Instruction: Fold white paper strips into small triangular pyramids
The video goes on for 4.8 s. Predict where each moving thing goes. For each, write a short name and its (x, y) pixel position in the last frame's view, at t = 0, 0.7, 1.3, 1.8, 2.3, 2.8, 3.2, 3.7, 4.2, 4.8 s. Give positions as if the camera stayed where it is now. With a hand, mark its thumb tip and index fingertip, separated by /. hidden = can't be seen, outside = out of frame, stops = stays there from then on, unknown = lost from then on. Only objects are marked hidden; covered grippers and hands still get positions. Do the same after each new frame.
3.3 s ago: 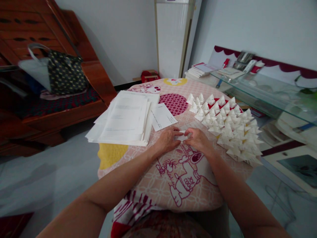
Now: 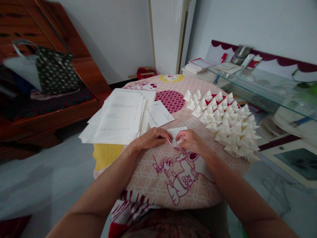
left hand: (170, 142)/(172, 145) (174, 135)/(172, 137) (171, 135)/(171, 136) (171, 135)/(170, 135) (171, 134)/(170, 136) (171, 135)/(171, 134) (168, 138)/(173, 131) (161, 134)/(173, 134) (169, 137)/(175, 139) (169, 136)/(175, 139)
right hand: (180, 146)/(177, 143) (181, 146)/(180, 145) (181, 146)/(179, 146) (181, 146)/(179, 146) (181, 145)/(177, 141) (181, 145)/(175, 139) (180, 145)/(175, 140) (180, 146)/(174, 140) (180, 146)/(170, 141) (183, 149)/(179, 154)

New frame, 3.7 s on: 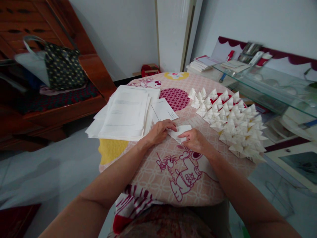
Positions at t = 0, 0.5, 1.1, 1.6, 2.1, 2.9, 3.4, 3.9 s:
left hand: (165, 131)/(177, 132) (172, 135)/(179, 137) (173, 134)/(178, 137) (173, 138)/(180, 140) (174, 142)/(182, 144) (174, 143)/(183, 145) (173, 143)/(183, 145) (176, 141)/(183, 141)
right hand: (183, 143)/(178, 137) (183, 144)/(173, 139) (186, 147)/(182, 152) (192, 132)/(190, 130) (194, 139)/(188, 136) (186, 133)/(186, 136) (184, 133)/(186, 135) (182, 132)/(184, 134)

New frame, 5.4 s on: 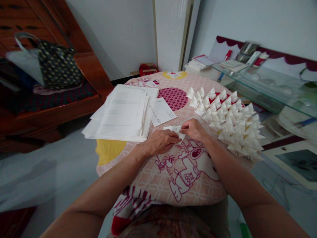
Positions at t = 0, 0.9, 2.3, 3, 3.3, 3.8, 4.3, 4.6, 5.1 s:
left hand: (174, 143)/(181, 143) (174, 145)/(181, 144) (174, 134)/(173, 134) stops
right hand: (180, 131)/(181, 133) (184, 131)/(182, 130) (181, 145)/(184, 146) (181, 145)/(184, 146) (183, 145)/(184, 146) (181, 142)/(181, 143) (176, 139)/(181, 142) (179, 142)/(181, 143) (183, 139)/(178, 138)

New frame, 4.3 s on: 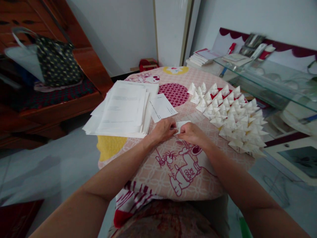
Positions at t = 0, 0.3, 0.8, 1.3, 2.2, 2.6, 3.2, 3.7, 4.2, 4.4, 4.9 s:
left hand: (174, 130)/(174, 130) (174, 130)/(174, 130) (175, 130)/(174, 130) (174, 131)/(176, 126) (166, 130)/(175, 122) (169, 132)/(178, 132) (173, 141)/(182, 141) (173, 141)/(181, 141) (173, 142)/(182, 142) stops
right hand: (177, 136)/(182, 139) (180, 138)/(182, 140) (184, 136)/(179, 135) (185, 133)/(178, 134) (184, 134)/(178, 135) (184, 134)/(179, 136) (187, 140)/(182, 135) (186, 137)/(182, 138) (190, 132)/(189, 134) (187, 129)/(186, 132) (180, 128)/(180, 131)

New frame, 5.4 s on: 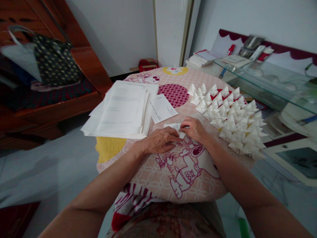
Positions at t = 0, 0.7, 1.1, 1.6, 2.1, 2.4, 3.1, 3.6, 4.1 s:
right hand: (180, 129)/(181, 131) (181, 128)/(181, 131) (185, 126)/(182, 125) (184, 134)/(179, 125) (194, 124)/(187, 121) (182, 126)/(179, 122) (185, 125)/(181, 124) (186, 124)/(181, 126) (185, 123)/(182, 127)

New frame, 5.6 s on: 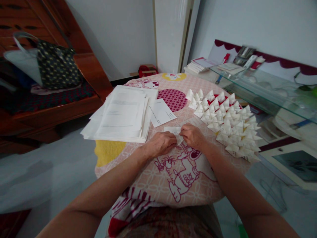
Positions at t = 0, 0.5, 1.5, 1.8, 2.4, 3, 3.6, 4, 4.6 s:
small folded white paper: (177, 134) (178, 135) (180, 133) (179, 134) (175, 134) (177, 134) (178, 128) (181, 125) (176, 133)
left hand: (175, 143)/(174, 146) (175, 139)/(177, 140) (174, 140)/(178, 140) (174, 140)/(177, 140) (160, 128)/(159, 132) (170, 133)/(169, 132) (170, 127)/(169, 128) (171, 128)/(173, 129) (172, 140)/(171, 143)
right hand: (182, 135)/(179, 139) (183, 136)/(182, 141) (189, 130)/(188, 130) (184, 128)/(181, 129) (184, 133)/(182, 133) (184, 133)/(182, 127) (186, 127)/(190, 129) (189, 126)/(187, 125) (181, 140)/(181, 143)

